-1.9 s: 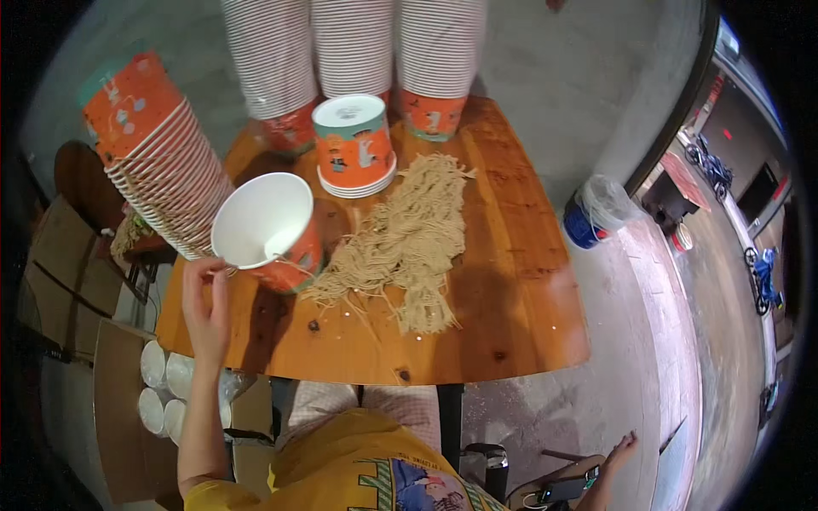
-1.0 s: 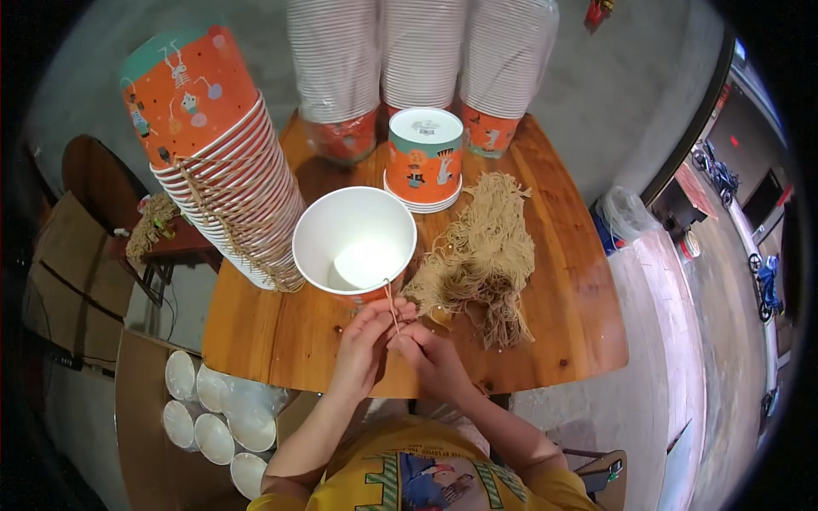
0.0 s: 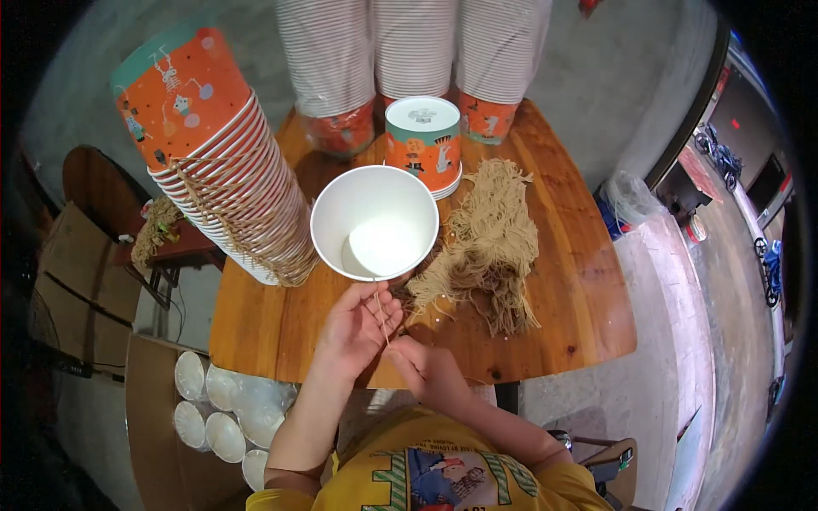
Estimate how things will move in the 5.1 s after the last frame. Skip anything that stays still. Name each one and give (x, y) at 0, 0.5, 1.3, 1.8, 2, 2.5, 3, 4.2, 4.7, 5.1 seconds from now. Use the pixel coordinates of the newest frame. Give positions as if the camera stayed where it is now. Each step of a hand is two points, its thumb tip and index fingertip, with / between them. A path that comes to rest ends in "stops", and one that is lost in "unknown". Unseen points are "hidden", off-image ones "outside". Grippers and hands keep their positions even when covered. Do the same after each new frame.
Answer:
orange Halloween paper bucket: (374, 227) (361, 227) (376, 240) (361, 289) (373, 289) (373, 289) (381, 282) (371, 271) (380, 273) (368, 261)
piece of jute twine: (382, 316) (378, 331) (424, 265) (399, 263) (405, 276) (432, 270) (427, 267) (391, 235) (403, 227) (404, 227)
left hand: (372, 284)/(382, 286) (336, 309)/(338, 301) (315, 273)/(320, 267) (308, 253)/(325, 237) (322, 317)/(318, 285) (424, 365)/(421, 340) (404, 339)/(395, 304) (350, 311)/(370, 289) (368, 318)/(386, 291) (372, 321)/(392, 288)
right hand: (393, 357)/(389, 353) (404, 413)/(397, 402) (540, 254)/(517, 284) (480, 247)/(463, 263) (468, 251)/(453, 265) (478, 295)/(474, 301) (461, 321)/(456, 318) (391, 322)/(392, 312) (408, 313)/(418, 312) (410, 310)/(416, 313)

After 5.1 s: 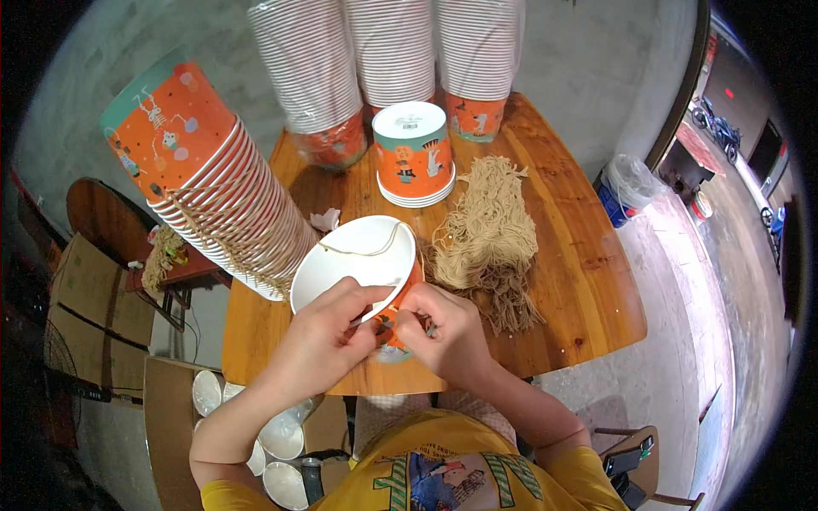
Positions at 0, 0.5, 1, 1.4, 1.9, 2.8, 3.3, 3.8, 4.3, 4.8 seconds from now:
piece of jute twine: (394, 235) (383, 243) (394, 263) (406, 282) (411, 285) (416, 277) (420, 294) (412, 296) stops
left hand: (369, 329)/(386, 296) (381, 314)/(393, 305) (380, 302)/(376, 299) (395, 290)/(399, 279) (410, 299)/(410, 291) (419, 298)/(423, 303) (416, 297)/(421, 292) (404, 303)/(407, 287) (410, 305)/(411, 292) (409, 305)/(413, 290)
right hand: (407, 316)/(413, 318) (403, 320)/(413, 318) (433, 305)/(437, 298) (415, 298)/(421, 299) (424, 288)/(419, 285) (433, 300)/(441, 297) (415, 322)/(421, 315) (426, 310)/(423, 299) (431, 304)/(430, 294) (424, 301)/(431, 297)

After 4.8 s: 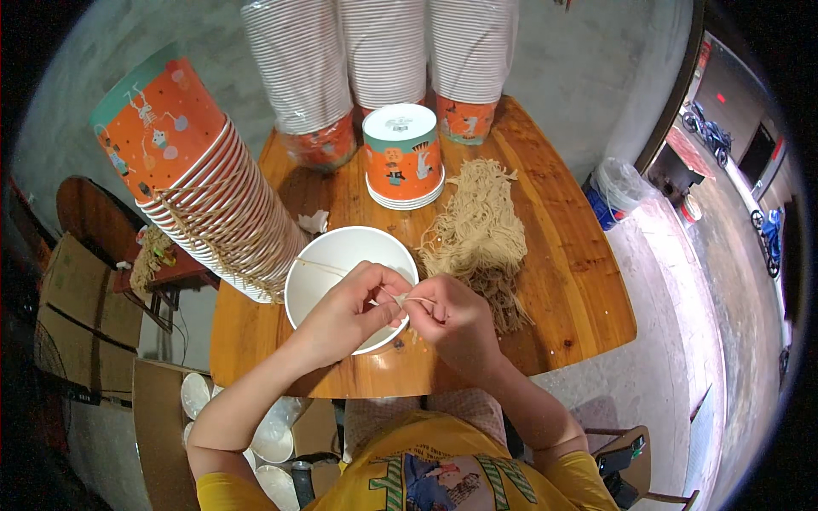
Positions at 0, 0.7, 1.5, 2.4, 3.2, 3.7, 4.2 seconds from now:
left hand: (399, 307)/(403, 292) (406, 318)/(408, 311) (393, 311)/(399, 291) (400, 312)/(391, 307) (402, 305)/(394, 282) (403, 310)/(403, 292) (394, 306)/(397, 307)
right hand: (413, 303)/(421, 300) (415, 312)/(421, 303) (417, 314)/(423, 304) (417, 315)/(423, 308) (425, 310)/(422, 301) (420, 307)/(422, 301) (421, 322)/(424, 318)

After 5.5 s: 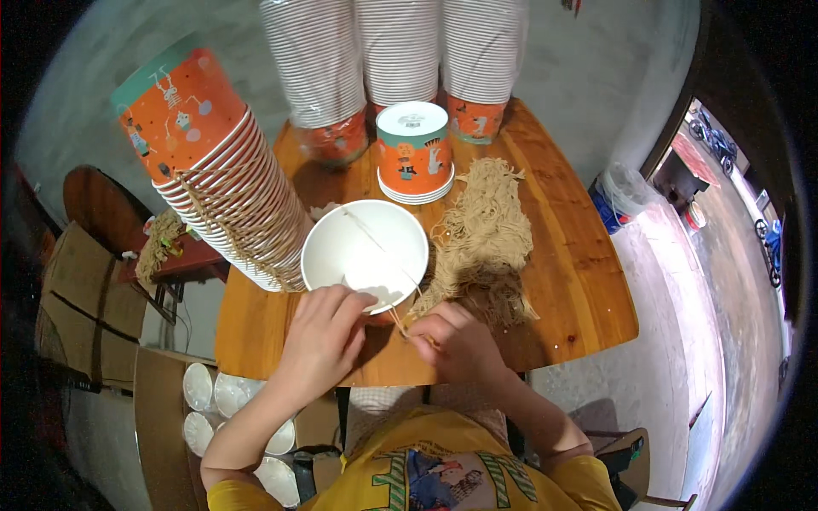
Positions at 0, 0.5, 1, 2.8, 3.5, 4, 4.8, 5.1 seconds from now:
orange Halloween paper bucket: (364, 258) (362, 251) (362, 251) (362, 251) (375, 228) (181, 15) (161, 80) (168, 99)
piece of jute twine: (406, 287) (401, 284) (401, 284) (395, 270) hidden hidden (197, 126) (197, 126)
left hand: (358, 328)/(368, 307) (375, 331)/(381, 330) (390, 327)/(389, 324) (358, 305)/(370, 306) (327, 352)/(293, 235) unknown
right hand: (416, 339)/(417, 333) (406, 338)/(405, 329) (404, 341)/(405, 333) (415, 353)/(412, 350) (478, 179)/(473, 177) outside (229, 68)/(231, 51) (233, 94)/(235, 74)

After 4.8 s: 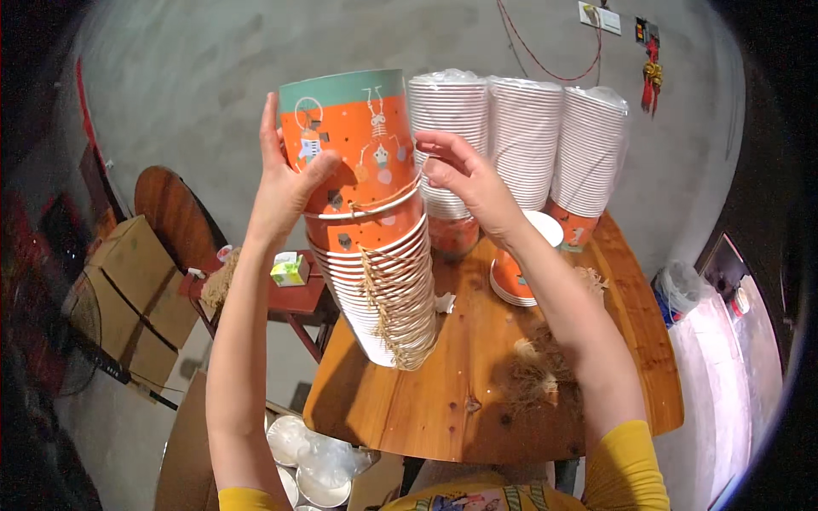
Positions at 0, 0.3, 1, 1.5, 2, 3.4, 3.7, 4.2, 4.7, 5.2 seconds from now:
orange Halloween paper bucket: (350, 143) (352, 165) (359, 170) stops
orange Halloween paper bucket: (527, 255) (527, 255) (526, 255) (532, 255) (541, 244) (584, 248) stops
orange Halloween paper bucket: hidden hidden hidden (516, 301) (516, 296) (524, 276) (502, 260) (533, 254) stops
orange Halloween paper bucket: hidden hidden hidden hidden (519, 303) (540, 245) (531, 221) (579, 273) (655, 337) (648, 329)
orange Halloween paper bucket: hidden hidden hidden hidden (513, 310) (519, 224) (503, 182) (548, 236) (640, 301) (656, 267)
left hand: (337, 150)/(273, 103) (338, 178)/(278, 127) (496, 327)/(491, 312) (487, 286)/(492, 285) (482, 278)/(490, 277) (500, 248)/(497, 243) (489, 230)/(490, 217) (502, 287)/(503, 275) (581, 349)/(591, 337) (580, 317)/(612, 290)
right hand: (428, 162)/(418, 139) (425, 188)/(417, 163) (536, 263)/(538, 248) (553, 249)/(556, 243) (575, 234)/(576, 230) (513, 300)/(547, 241) (501, 278)/(534, 238) (550, 314)/(573, 266) (575, 378)/(634, 308) (593, 365)/(641, 319)

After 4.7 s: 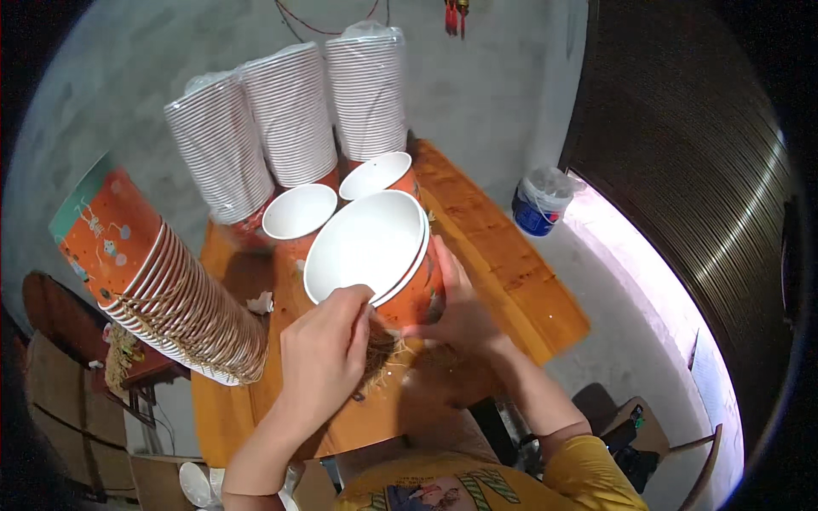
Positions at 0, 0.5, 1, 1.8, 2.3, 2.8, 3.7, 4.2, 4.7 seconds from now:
orange Halloween paper bucket: (409, 287) (439, 266) (483, 215) stops
orange Halloween paper bucket: (364, 249) (338, 197) (270, 302) (295, 313) stops
piece of jute twine: hidden hidden hidden (408, 328) (384, 300) (354, 267) (363, 351) (358, 371) (362, 375)
left hand: (361, 316)/(364, 300) (305, 293)/(314, 252) (299, 339)/(297, 308) (347, 349)/(349, 327) (376, 307)/(375, 297) (344, 271)/(344, 259) (354, 353)/(350, 350) (343, 361)/(341, 360) (352, 376)/(353, 386)
right hand: (405, 337)/(444, 238) (422, 316)/(471, 244) (477, 249)/(521, 215) (409, 326)/(413, 327) (396, 300)/(396, 311) (363, 263)/(359, 279) (362, 351)/(357, 325) (369, 364)/(377, 363) (371, 372)/(374, 367)

